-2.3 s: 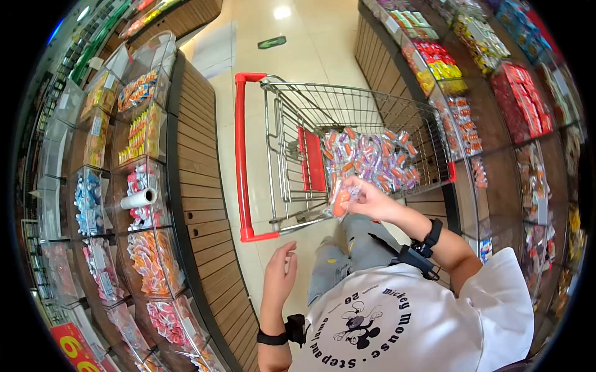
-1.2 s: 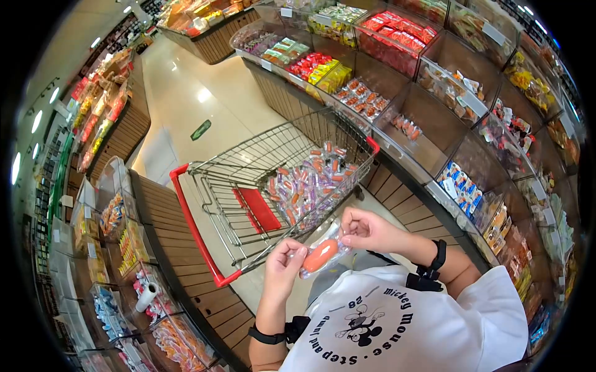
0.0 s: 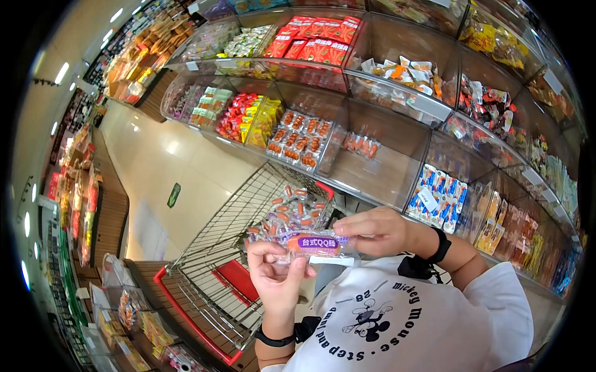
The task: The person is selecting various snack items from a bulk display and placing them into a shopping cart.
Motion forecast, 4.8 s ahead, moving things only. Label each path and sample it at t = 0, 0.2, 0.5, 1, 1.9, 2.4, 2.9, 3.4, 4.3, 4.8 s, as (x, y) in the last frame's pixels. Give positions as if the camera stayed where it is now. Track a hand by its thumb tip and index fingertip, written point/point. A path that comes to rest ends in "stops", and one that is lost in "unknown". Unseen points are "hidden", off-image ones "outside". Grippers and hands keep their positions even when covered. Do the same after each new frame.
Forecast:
small wrapped sausage with purple label: (315, 246) (299, 241) (309, 219) (354, 173) (380, 156) stops
small wrapped sausage with purple label: hidden hidden hidden hidden hidden hidden hidden hidden (220, 189) (306, 153)
left hand: (299, 255)/(278, 249) (282, 250)/(263, 237) (289, 221)/(297, 217) (300, 198)/(304, 196) (286, 222)/(287, 221) (268, 254)/(271, 253) (270, 289)/(272, 287) (254, 287)/(259, 287) (227, 194)/(229, 186) (276, 154)/(277, 160)
right hand: (354, 241)/(356, 241) (337, 239)/(336, 228) (300, 228)/(300, 207) (350, 176)/(356, 171) (380, 153)/(383, 157) (320, 152)/(319, 143) (297, 206)/(302, 206) (291, 211)/(298, 207) (239, 181)/(236, 165) (315, 129)/(314, 127)

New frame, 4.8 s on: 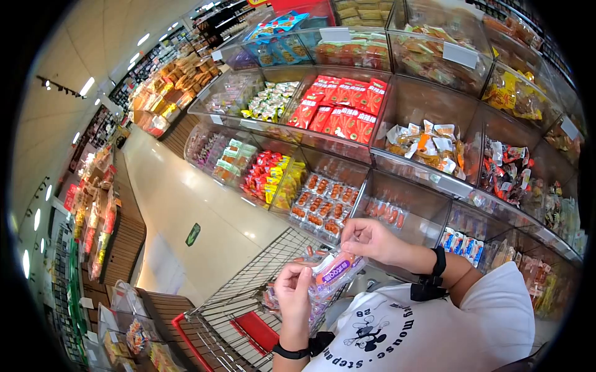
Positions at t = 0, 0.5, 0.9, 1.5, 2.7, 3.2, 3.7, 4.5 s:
small wrapped sausage with purple label: (335, 270) (347, 270) (339, 273) (330, 263) (408, 221) stops
left hand: (308, 268)/(308, 272) (318, 264)/(320, 269) (313, 262)/(315, 267) (318, 251)/(321, 253) (303, 320)/(298, 317) (298, 316)/(297, 314) (281, 340)/(276, 337) (281, 336)/(281, 332)
right hand: (345, 249)/(344, 245) (366, 254)/(365, 248) (358, 266)/(360, 259) (339, 259)/(331, 261) (406, 222)/(409, 224) (407, 219)/(410, 217) (299, 276)/(299, 272) (276, 286)/(277, 283)

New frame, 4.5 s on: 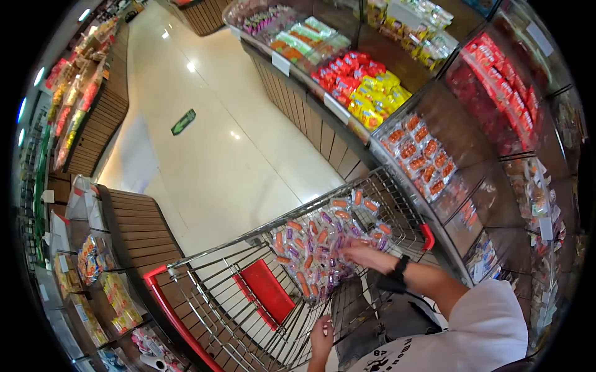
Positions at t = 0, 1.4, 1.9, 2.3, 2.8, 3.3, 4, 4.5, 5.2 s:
small wrapped sausage with purple label: (341, 247) (526, 321) (535, 317) (531, 317) (504, 274) (481, 227) stops
left hand: (330, 323)/(328, 317) (540, 310)/(540, 309) unknown
right hand: (340, 251)/(338, 244) (521, 329)/(522, 321) (519, 332)/(523, 325) (516, 329)/(519, 322) (509, 274)/(502, 268) (481, 225)/(484, 228) (480, 227)/(479, 227) (477, 224)/(474, 223) (336, 246)/(333, 239)

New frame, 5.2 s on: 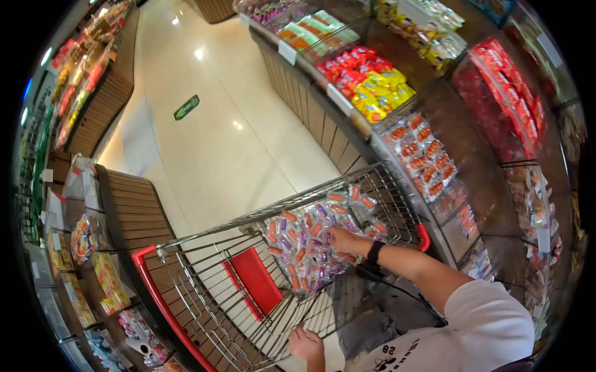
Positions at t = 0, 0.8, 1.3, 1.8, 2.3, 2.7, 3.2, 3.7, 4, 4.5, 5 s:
small wrapped sausage with purple label: (332, 238) (333, 230) (486, 351) hidden hidden hidden hidden (511, 288) (494, 238) (486, 234) (492, 234)
left hand: (307, 331)/(302, 325) (309, 332)/(305, 326) (452, 346)/(470, 321) (545, 306)/(554, 291) unknown
right hand: (329, 240)/(327, 232) (346, 235)/(347, 232) (451, 335)/(437, 316) (546, 318)/(549, 299) unknown

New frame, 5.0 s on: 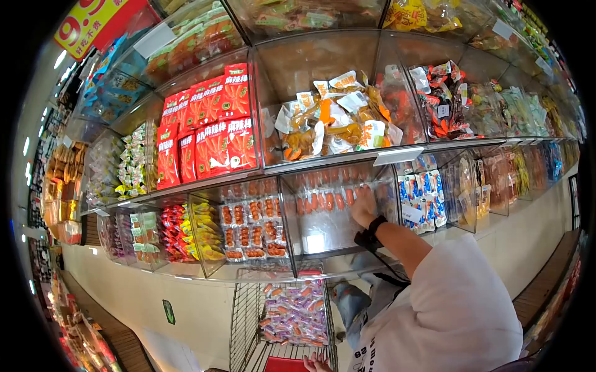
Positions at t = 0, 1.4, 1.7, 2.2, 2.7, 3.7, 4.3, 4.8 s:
small wrapped sausage with purple label: hidden (262, 322) outside outside outside (316, 321) (363, 197) (367, 195)
left hand: (315, 362)/(305, 359) outside outside outside outside (303, 318)/(306, 316) (310, 300)/(293, 294) (315, 344)/(305, 340)
right hand: (358, 197)/(361, 188) (266, 324)/(261, 318) (270, 369)/(256, 370) outside outside (319, 319)/(310, 317) (354, 195)/(359, 197) (364, 197)/(368, 190)

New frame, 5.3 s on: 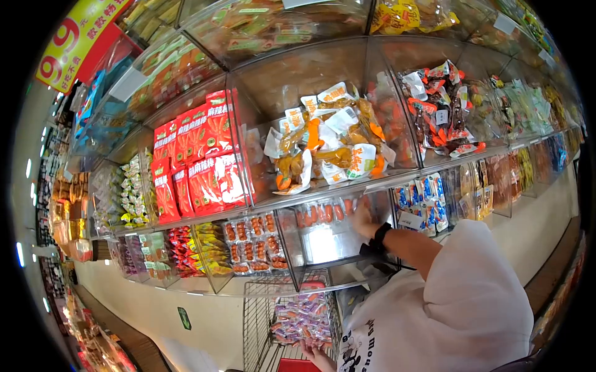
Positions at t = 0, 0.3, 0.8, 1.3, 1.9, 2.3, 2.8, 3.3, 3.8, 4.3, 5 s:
small wrapped sausage with purple label: (359, 205) (309, 236) (307, 236) (304, 240) hidden hidden hidden hidden (305, 244) stops
small wrapped sausage with purple label: hidden hidden hidden hidden hidden hidden (300, 299) (270, 371) outside outside (316, 291)
left hand: (313, 346)/(304, 342) (321, 357)/(312, 355) (331, 367)/(325, 366) outside outside outside outside outside outside outside (315, 300)/(309, 291)
right hand: (353, 208)/(357, 204) (305, 240)/(312, 238) (305, 239)/(309, 237) (304, 235)/(306, 238) (275, 324)/(272, 322) (293, 302)/(296, 298) (299, 300)/(302, 298) (276, 369)/(274, 368) outside outside (316, 289)/(315, 289)

